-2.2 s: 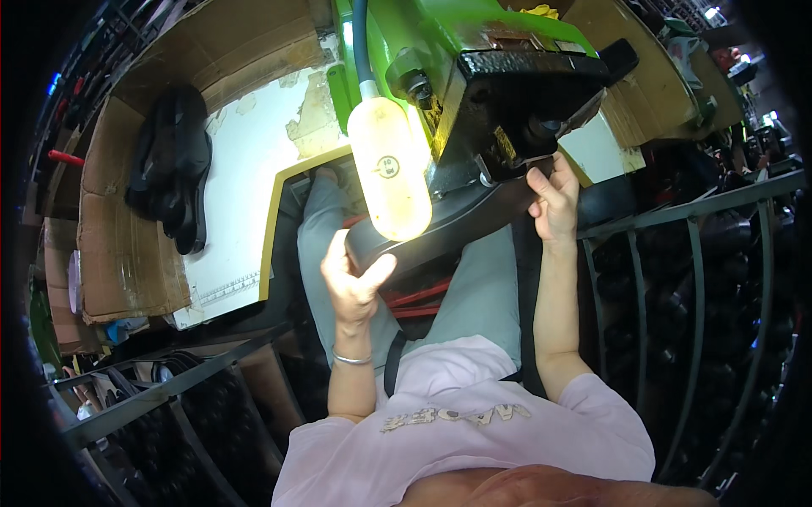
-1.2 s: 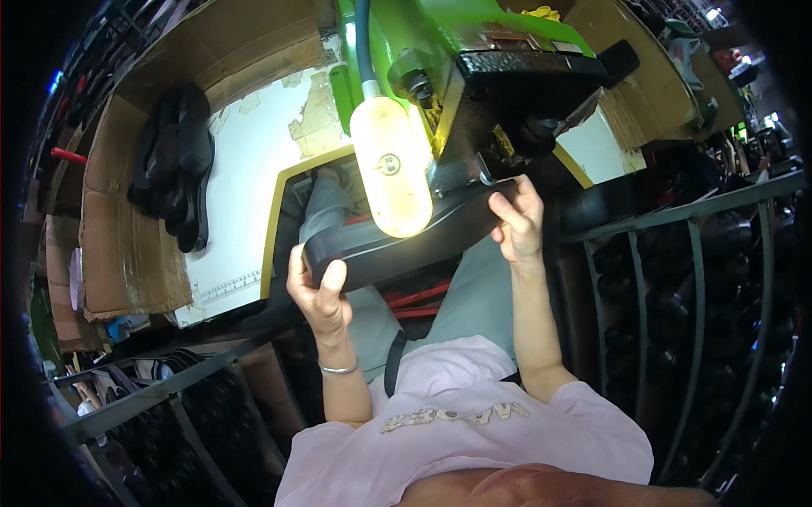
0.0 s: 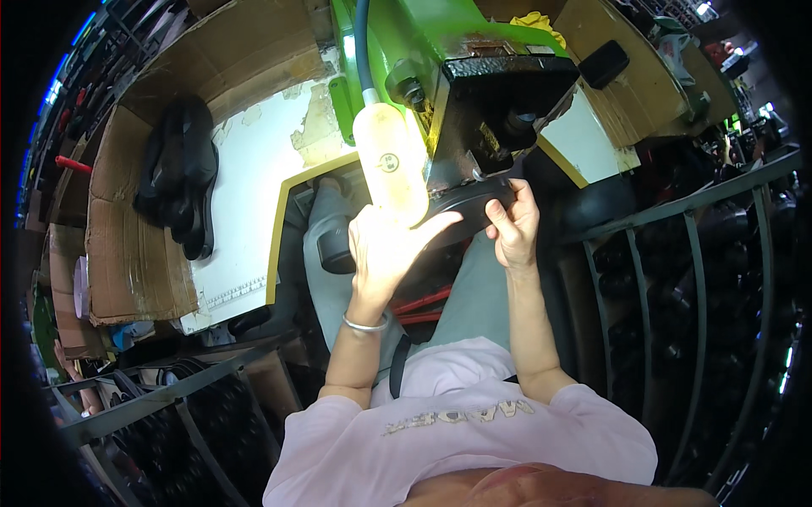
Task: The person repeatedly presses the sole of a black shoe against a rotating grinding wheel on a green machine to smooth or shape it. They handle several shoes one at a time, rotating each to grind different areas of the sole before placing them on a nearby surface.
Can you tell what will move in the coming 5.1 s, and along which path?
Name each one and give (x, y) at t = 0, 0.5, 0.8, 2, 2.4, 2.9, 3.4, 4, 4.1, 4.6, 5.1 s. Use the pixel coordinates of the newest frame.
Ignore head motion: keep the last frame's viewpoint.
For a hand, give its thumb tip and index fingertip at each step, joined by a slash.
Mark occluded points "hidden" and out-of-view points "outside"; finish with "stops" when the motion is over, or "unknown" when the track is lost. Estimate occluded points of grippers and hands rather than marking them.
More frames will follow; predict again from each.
black shoe sole: (425, 222) (412, 245) (422, 226) (424, 245) (460, 228) (488, 224) (457, 216) (487, 222) (486, 224) (504, 193) (470, 209)
left hand: (447, 221)/(412, 217) (407, 242)/(394, 230) (442, 226)/(417, 216) (419, 234)/(407, 242) (451, 217)/(439, 221) (435, 234)/(423, 222) (393, 239)/(381, 231) (417, 221)/(419, 215) (391, 219)/(395, 210) (456, 212)/(442, 213) (409, 240)/(398, 220)
right hand: (489, 202)/(497, 186) (442, 226)/(453, 210) (480, 207)/(487, 195) (441, 221)/(450, 206) (447, 279)/(448, 242) (541, 237)/(549, 224) (520, 210)/(532, 177) (549, 218)/(566, 180) (553, 223)/(567, 182) (564, 183)/(571, 158) (525, 201)/(542, 161)

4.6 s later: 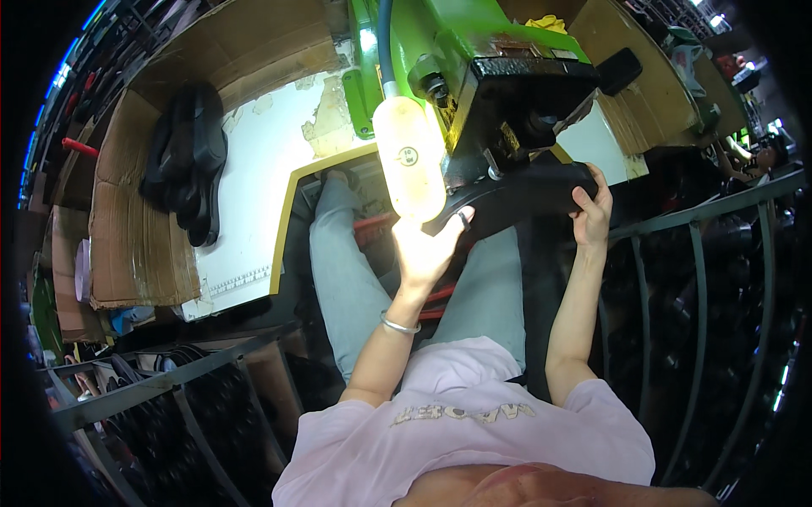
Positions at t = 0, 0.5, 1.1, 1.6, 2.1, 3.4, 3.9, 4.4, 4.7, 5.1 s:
black shoe sole: (514, 194) (480, 209) (512, 193) (477, 210) (483, 202) (453, 218) (456, 225) (431, 224) (429, 228) (439, 233)
left hand: (466, 210)/(451, 210) (417, 237)/(407, 215) (471, 200)/(444, 202) (418, 227)/(398, 218) (434, 218)/(417, 211) (409, 229)/(407, 210) (383, 227)/(390, 217) (444, 235)/(420, 209) (429, 243)/(409, 225) (438, 248)/(408, 226)
right hand: (573, 186)/(581, 162) (535, 202)/(552, 163) (571, 184)/(581, 157) (538, 203)/(552, 165) (535, 195)/(550, 152) (483, 233)/(505, 192) (488, 242)/(512, 200) (468, 231)/(488, 183) (454, 238)/(479, 187) (437, 246)/(477, 199)

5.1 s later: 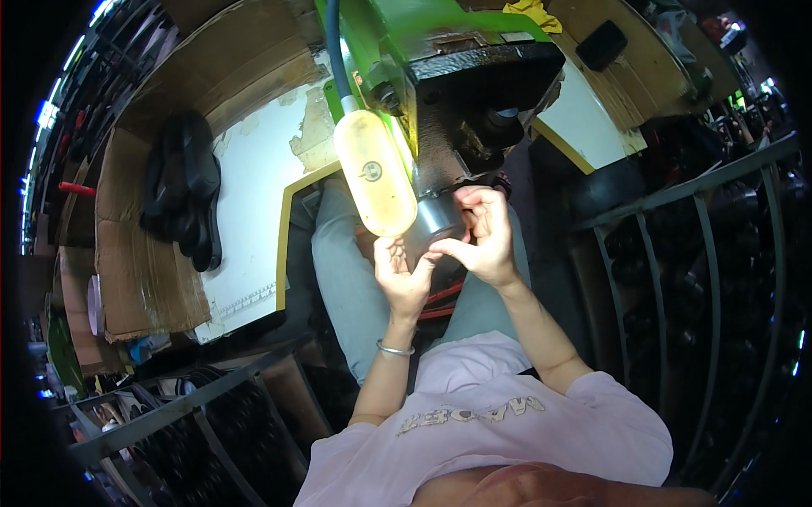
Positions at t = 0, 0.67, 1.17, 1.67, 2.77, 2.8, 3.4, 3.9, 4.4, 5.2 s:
black shoe sole: (434, 234) (459, 242) (480, 205) (567, 142) hidden hidden hidden hidden hidden hidden
black shoe sole: (199, 158) (199, 158) (199, 158) (199, 158) (199, 158) (199, 158) (211, 135) (250, 142) (268, 279) (468, 247)
left hand: (435, 250)/(403, 230) (460, 243)/(433, 220) (433, 245)/(401, 220) (531, 259)/(546, 236) (369, 245)/(369, 248) (335, 219)/(333, 220) (229, 162)/(216, 141) (261, 182)/(255, 162) (243, 329)/(216, 321) (466, 244)/(457, 227)
right hand: (433, 248)/(468, 196) (478, 285)/(473, 269) (544, 181)/(554, 155) (568, 167)/(570, 138) (583, 107)/(580, 104) (587, 107)/(583, 104) (594, 134)/(592, 124) (503, 228)/(504, 219) (423, 282)/(445, 223) (449, 308)/(445, 285)

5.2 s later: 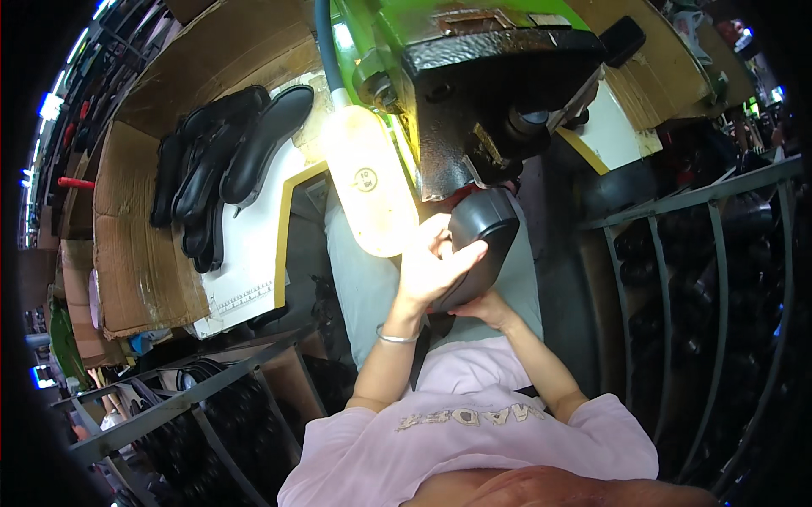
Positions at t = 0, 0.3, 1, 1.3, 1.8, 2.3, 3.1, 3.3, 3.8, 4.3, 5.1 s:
black shoe sole: (476, 247) (474, 248) (515, 206) (495, 206) (449, 229) (452, 224) (432, 238) (419, 248) (441, 226) (435, 235) (439, 236)
left hand: (474, 246)/(465, 228) (450, 255)/(440, 236) (456, 247)/(437, 215) (429, 254)/(407, 221) (378, 274)/(364, 250) (391, 256)/(369, 229) (349, 276)/(347, 253) (349, 293)/(347, 271) (442, 223)/(440, 210) (421, 235)/(405, 238) (438, 234)/(426, 231)
right hand: (454, 308)/(450, 284) (491, 298)/(487, 279) (594, 193)/(601, 171) (570, 175)/(579, 149) (530, 199)/(544, 166) (539, 192)/(552, 161) (506, 204)/(518, 170) (477, 215)/(492, 176) (507, 197)/(521, 176) (471, 221)/(491, 198) (460, 226)/(471, 204)

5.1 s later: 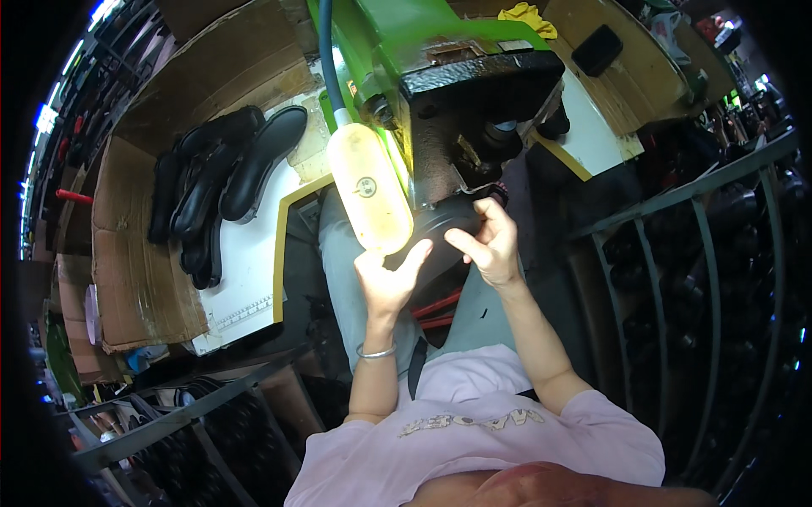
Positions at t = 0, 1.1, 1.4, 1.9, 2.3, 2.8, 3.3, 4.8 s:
black shoe sole: (429, 243) (492, 209) (447, 219) (486, 196) (438, 218) (421, 226) (422, 232) (424, 260)
left hand: (428, 245)/(416, 242) (448, 235)/(433, 220) (400, 261)/(384, 238) (442, 235)/(428, 219) (390, 260)/(374, 239) (436, 245)/(403, 226) (406, 246)/(372, 244) (413, 294)/(376, 291)
right hand: (449, 236)/(458, 215) (566, 175)/(561, 157) (535, 186)/(537, 154) (573, 171)/(579, 137) (526, 190)/(535, 146) (516, 212)/(534, 166) (486, 221)/(499, 173) (451, 259)/(477, 203)

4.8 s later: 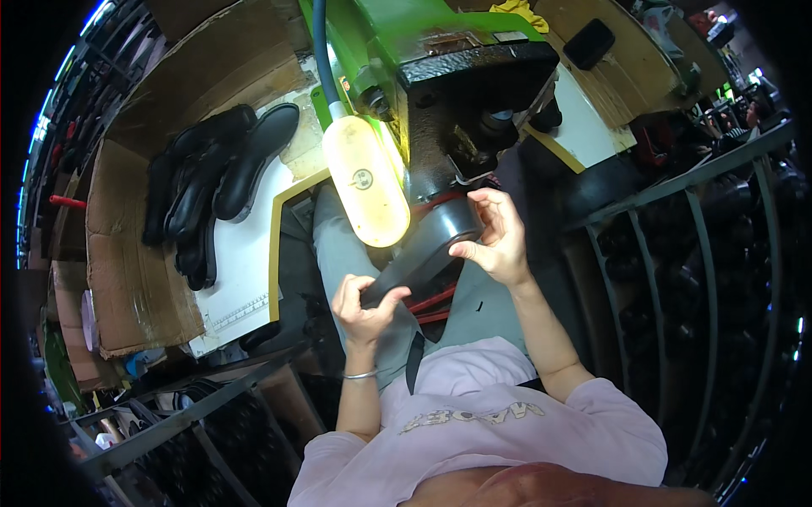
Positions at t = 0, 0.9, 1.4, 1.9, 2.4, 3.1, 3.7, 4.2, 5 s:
black shoe sole: (422, 251) (394, 269) (610, 102) (570, 112) stops
black shoe sole: (254, 160) (254, 160) (231, 195) (429, 265) (459, 252) (476, 215) (523, 188) (457, 218) (406, 247)
left hand: (409, 288)/(372, 287) (384, 287)/(374, 285) (232, 216)/(222, 199) (415, 296)/(378, 258) (460, 242)/(450, 221) (433, 255)/(401, 221) (473, 236)/(452, 209) (405, 268)/(378, 233) (337, 295)/(317, 272)
right hand: (447, 252)/(472, 196) (449, 275)/(461, 222) (605, 146)/(607, 131) (484, 309)/(468, 248) (474, 304)/(465, 280) (543, 158)/(544, 133) (589, 149)/(599, 126) (536, 167)/(542, 139) (469, 201)/(478, 172)

